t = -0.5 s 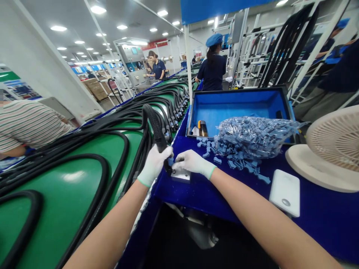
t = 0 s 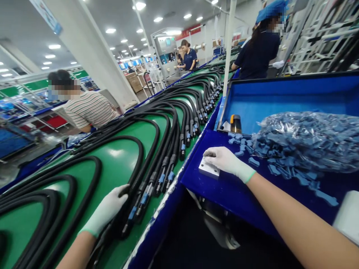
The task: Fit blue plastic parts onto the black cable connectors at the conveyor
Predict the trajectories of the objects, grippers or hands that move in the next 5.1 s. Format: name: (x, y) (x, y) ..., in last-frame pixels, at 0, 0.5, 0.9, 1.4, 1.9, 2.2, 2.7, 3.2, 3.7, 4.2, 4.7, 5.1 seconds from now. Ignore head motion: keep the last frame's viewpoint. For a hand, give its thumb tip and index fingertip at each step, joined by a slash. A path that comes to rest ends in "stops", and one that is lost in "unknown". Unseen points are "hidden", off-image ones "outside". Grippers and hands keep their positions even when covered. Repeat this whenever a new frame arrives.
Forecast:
black corrugated hose with connector: (140, 155) (149, 150) (161, 145) (157, 153) (166, 147) (166, 146) (168, 147) (169, 147) (173, 146) (168, 151) (177, 139) (194, 108)
yellow and black pliers: (258, 186) (258, 186) (258, 186) (250, 181) (234, 187) (230, 188) (231, 186) (231, 186) (261, 183) stops
right hand: (207, 159)/(205, 160) (178, 205)/(172, 187) (198, 227)/(187, 205) (258, 192)/(259, 193) (233, 194)/(220, 190) (236, 195)/(220, 187) (235, 194)/(226, 186) (237, 190)/(227, 184) (240, 206)/(235, 191) (245, 212)/(237, 174) (236, 207)/(232, 191) (257, 164)/(250, 160)

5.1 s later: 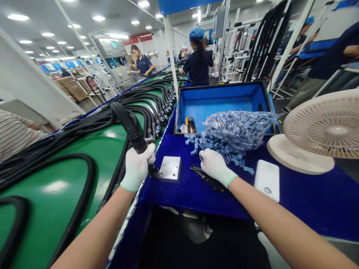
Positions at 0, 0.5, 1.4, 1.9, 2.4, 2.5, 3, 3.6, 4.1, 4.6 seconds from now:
black corrugated hose with connector: (128, 123) (130, 125) (145, 123) (98, 182) (98, 182) (98, 182) hidden hidden hidden hidden
black corrugated hose with connector: (91, 170) (91, 170) (91, 170) (91, 170) (35, 214) (12, 205) (61, 194) (71, 191) (78, 188) (80, 189)
yellow and black pliers: (205, 176) (205, 176) (205, 176) (205, 176) (205, 176) (205, 176) (205, 176) (195, 178) (180, 198) (179, 195)
small blue plastic clip: (201, 158) (189, 164) (160, 160) outside outside outside outside hidden hidden hidden
left hand: (156, 146)/(154, 142) (156, 144)/(155, 139) (164, 145)/(162, 143) (82, 208)/(81, 204) outside (6, 244)/(28, 241) (130, 233)/(138, 220) (151, 190)/(155, 184) (154, 185)/(160, 180) (157, 182)/(162, 175)
right hand: (206, 160)/(201, 159) (189, 167)/(184, 164) (157, 167)/(165, 167) (163, 167)/(161, 167) (156, 176)/(154, 177) (139, 210)/(136, 202) (160, 252)/(155, 247) (201, 185)/(201, 187) (186, 201)/(167, 200) (185, 200)/(173, 198)

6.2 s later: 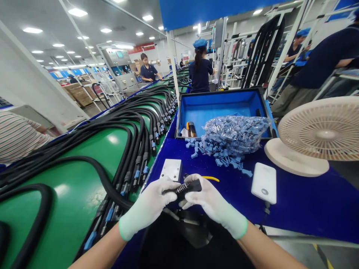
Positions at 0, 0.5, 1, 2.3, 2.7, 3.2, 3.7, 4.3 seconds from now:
black corrugated hose with connector: (105, 182) (102, 189) (95, 181) (146, 129) (144, 127) (99, 189) (95, 197) (95, 197)
small blue plastic clip: hidden hidden hidden (159, 161) (156, 163) outside outside outside
left hand: (176, 195)/(186, 188) (180, 198)/(189, 196) (181, 195)/(182, 189) (163, 149)/(162, 146) (160, 148)/(159, 146) (70, 240)/(72, 241) (114, 213)/(115, 206) (150, 178)/(152, 174)
right hand: (189, 199)/(187, 183) (189, 209)/(187, 190) (192, 197)/(192, 182) (164, 166)/(168, 167) (160, 169)/(166, 168) (162, 164)/(164, 166) (169, 155)/(169, 159) (168, 153)/(167, 157)

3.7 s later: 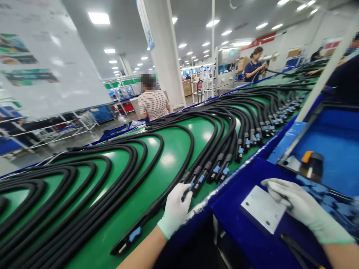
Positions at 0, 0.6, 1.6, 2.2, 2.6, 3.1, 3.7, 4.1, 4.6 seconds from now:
left hand: (189, 193)/(191, 187) (232, 190)/(233, 186) (233, 191)/(232, 186) (234, 191)/(233, 186) (318, 181)/(313, 170) outside outside outside outside
right hand: (269, 182)/(264, 185) (274, 180)/(266, 183) outside outside outside outside outside outside outside

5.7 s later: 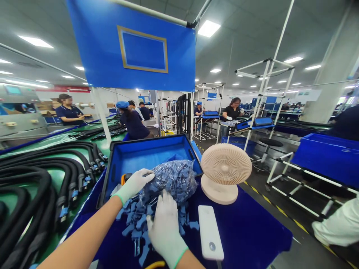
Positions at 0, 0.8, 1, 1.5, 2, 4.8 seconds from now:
left hand: (154, 175)/(154, 174) (154, 177)/(154, 176) (155, 177)/(154, 176) (155, 175)/(155, 173) (154, 177)/(154, 174) (158, 170)/(159, 168)
right hand: (149, 216)/(158, 195) (143, 222)/(149, 204) (146, 214)/(155, 195) (140, 216)/(155, 194) (141, 219)/(153, 196) (143, 214)/(155, 193)

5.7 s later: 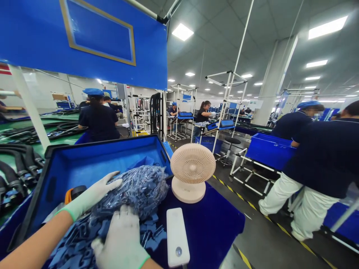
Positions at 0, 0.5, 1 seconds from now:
right hand: (92, 244)/(115, 211) (87, 260)/(100, 236) (89, 252)/(97, 233)

